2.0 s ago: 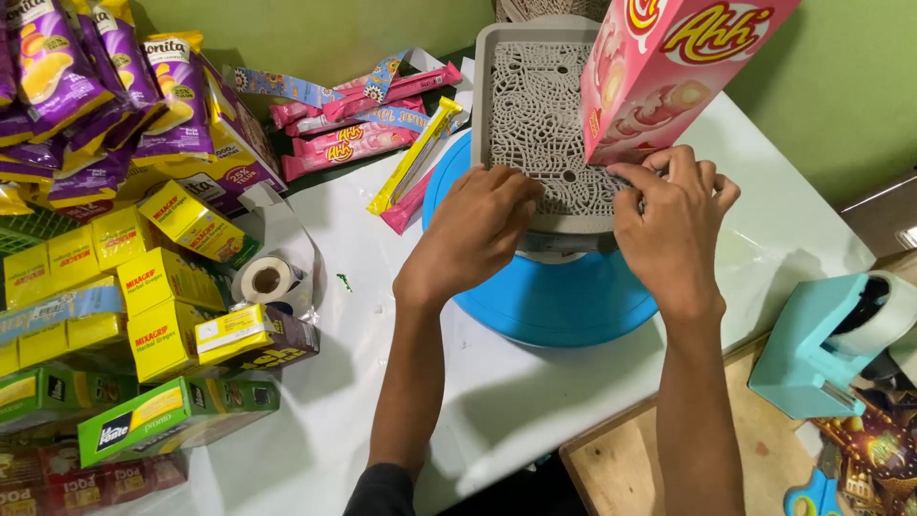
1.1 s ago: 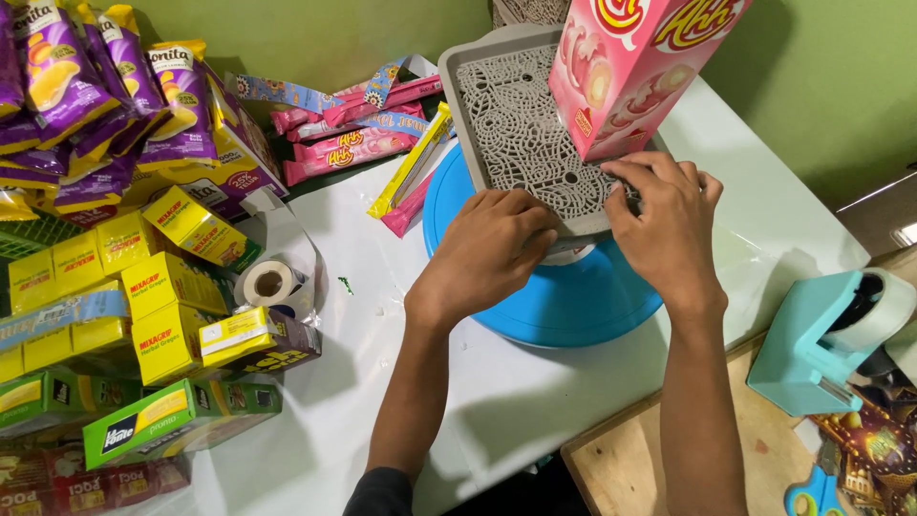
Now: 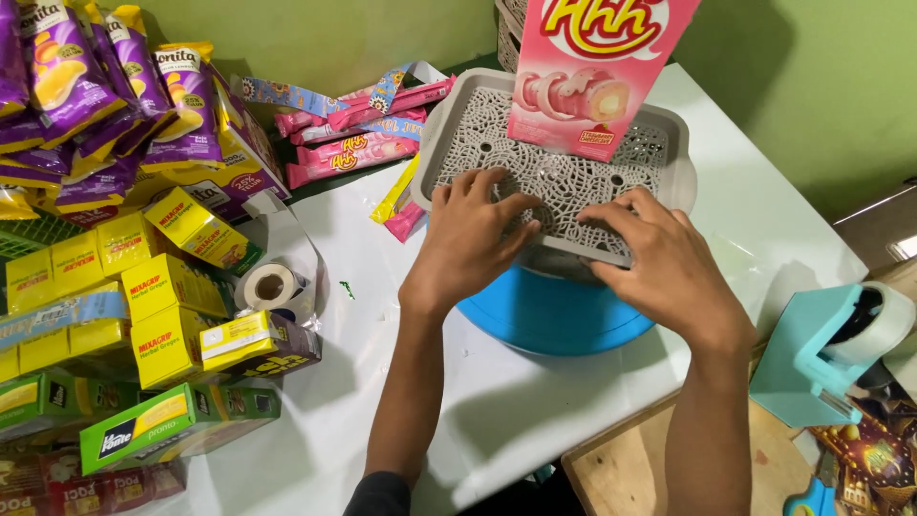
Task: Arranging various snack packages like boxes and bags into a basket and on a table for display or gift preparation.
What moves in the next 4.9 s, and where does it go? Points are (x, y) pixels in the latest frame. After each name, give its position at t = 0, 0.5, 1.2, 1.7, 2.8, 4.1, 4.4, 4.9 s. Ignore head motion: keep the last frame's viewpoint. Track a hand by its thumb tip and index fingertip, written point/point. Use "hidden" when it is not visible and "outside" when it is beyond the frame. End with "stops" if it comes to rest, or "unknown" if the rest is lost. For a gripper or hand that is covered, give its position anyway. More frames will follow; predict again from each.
gray lace-pattern plastic basket: (556, 172) (587, 159) (581, 141) (583, 135) (507, 159) stops
pink Ahh snack box: (592, 64) (615, 55) (606, 41) (606, 20) outside stops
round blue turntable: (556, 265) (561, 258) (561, 255) (562, 250) (562, 242) stops
left hand: (539, 224)/(536, 206) (585, 214)/(572, 185) (578, 194)/(574, 189) (504, 160)/(514, 148) (333, 284)/(296, 254) (357, 266)/(328, 234) stops
right hand: (588, 266)/(582, 217) (641, 238)/(626, 192) (639, 216)/(620, 176) (616, 220)/(623, 169) (349, 289)/(328, 238) (346, 311)/(326, 241) (347, 312)/(328, 242) (345, 314)/(335, 243)

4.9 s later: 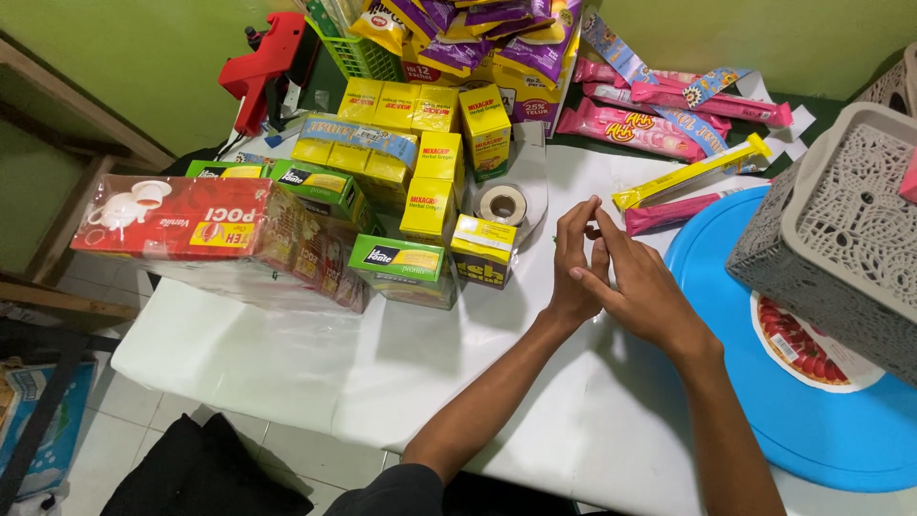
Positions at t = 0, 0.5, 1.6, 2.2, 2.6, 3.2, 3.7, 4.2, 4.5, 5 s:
green La Fonte pasta box: (403, 269) (403, 269) (435, 296) (896, 249) outside outside outside (756, 207) (853, 222) outside
left hand: (599, 240)/(592, 199) (597, 239)/(588, 203) (412, 315)/(381, 291) (793, 270)/(781, 204) outside (915, 329)/outside outside (694, 259)/(681, 168) (729, 244)/(789, 166) outside
right hand: (570, 273)/(595, 208) (566, 277)/(591, 211) (461, 314)/(459, 290) (851, 323)/outside outside outside outside (709, 290)/(822, 234) (837, 276)/outside outside

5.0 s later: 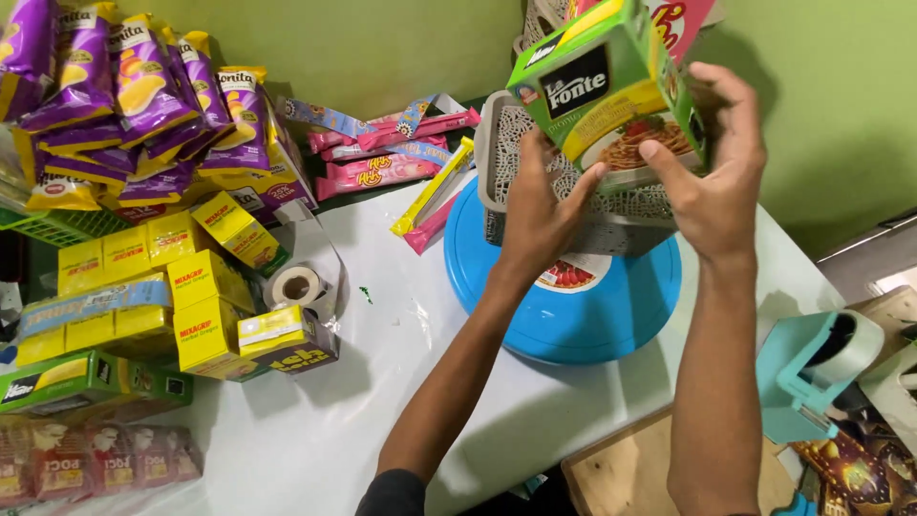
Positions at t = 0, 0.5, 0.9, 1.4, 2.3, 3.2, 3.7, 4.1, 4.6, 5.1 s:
green La Fonte pasta box: (609, 97) (620, 140) (604, 130) stops
left hand: (604, 167)/(568, 128) (549, 168)/(534, 128) (522, 174)/(517, 133) (510, 175)/(523, 113) (520, 159)/(530, 114) (587, 214)/(587, 190) (592, 213)/(590, 198) (742, 309)/(766, 287) (846, 414)/(836, 365) (830, 424)/(838, 389)
right hand: (647, 137)/(694, 71) (630, 158)/(696, 101) (613, 145)/(678, 126) (636, 152)/(683, 125) (634, 157)/(692, 124) (629, 204)/(650, 174) (625, 201)/(632, 188) (779, 276)/(794, 253) (863, 412)/(878, 418) (847, 431)/(816, 407)

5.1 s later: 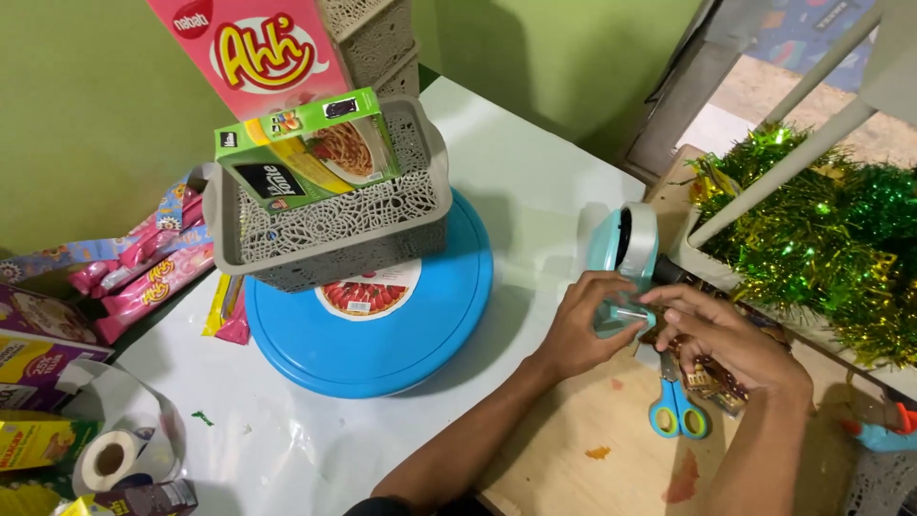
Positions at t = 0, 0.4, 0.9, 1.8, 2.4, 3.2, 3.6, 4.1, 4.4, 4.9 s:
strip of clear tape: hidden hidden hidden (639, 323) (636, 327) (636, 332) (556, 279) (370, 234) (362, 231) (352, 228)
left hand: (643, 325)/(636, 289) (643, 325)/(638, 295) (644, 332)/(625, 268) (630, 327)/(617, 269) (606, 334)/(634, 284) (588, 322)/(625, 279) (546, 276)/(558, 259) (367, 239)/(369, 234) (362, 233)/(362, 231) (339, 225)/(336, 215)
right hand: (667, 317)/(643, 304) (661, 329)/(628, 311) (653, 301)/(638, 297) (653, 329)/(668, 350) (645, 330)/(657, 353) (646, 338)/(656, 359) (566, 281)/(583, 282) (380, 233)/(367, 193) (379, 232)/(365, 185) (350, 221)/(362, 213)

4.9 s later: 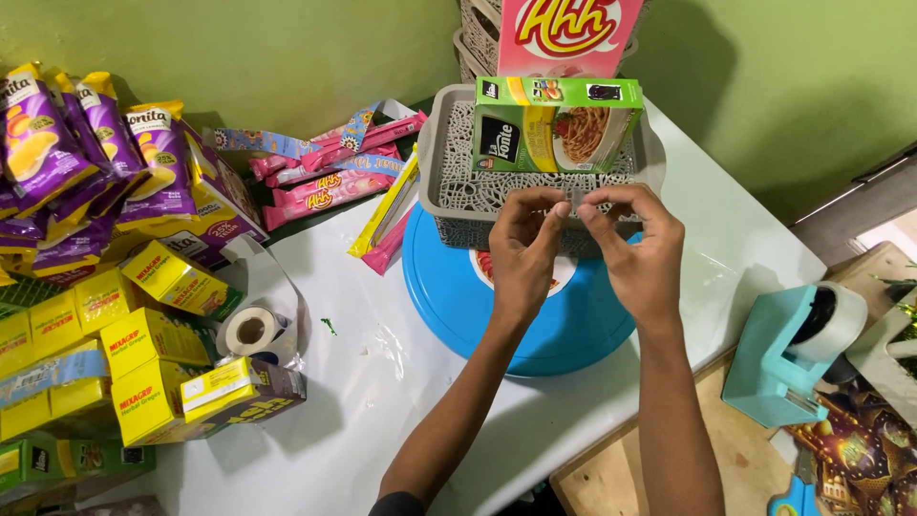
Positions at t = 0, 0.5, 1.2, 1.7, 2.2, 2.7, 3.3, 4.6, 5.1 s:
strip of clear tape: (573, 209) (604, 201) (608, 134) (583, 85) (562, 75) (558, 89) (556, 89) (556, 93) (554, 85)
left hand: (563, 203)/(561, 192) (564, 216)/(557, 178) (556, 218)/(567, 179) (580, 91)/(578, 77) (575, 85)/(551, 51) (536, 161)/(554, 115) (535, 173)/(559, 118) (535, 179)/(559, 119) (526, 156)/(547, 108)
right hand: (578, 203)/(587, 199) (616, 187)/(618, 200) (611, 112)/(630, 100) (592, 98)/(599, 68) (579, 61)/(588, 62) (561, 80)/(568, 81) (558, 82)/(565, 76) (569, 83)/(634, 42) (564, 68)/(648, 32)

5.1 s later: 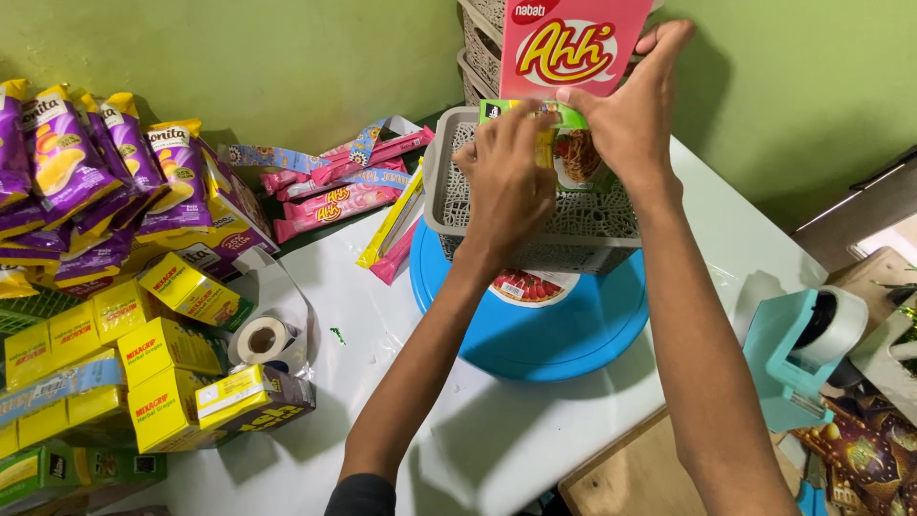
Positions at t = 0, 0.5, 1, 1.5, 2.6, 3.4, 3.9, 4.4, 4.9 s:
pink Ahh snack box: (569, 49) (571, 47) (572, 49) (570, 50) (570, 53) (575, 34) (580, 12) (577, 17) (577, 23)
left hand: (529, 167)/(548, 122) (551, 91)/(507, 31) (545, 91)/(503, 35) (548, 92)/(504, 38) (549, 90)/(507, 42) (554, 86)/(505, 42) (543, 93)/(508, 36) (540, 100)/(508, 40) (558, 88)/(510, 49)

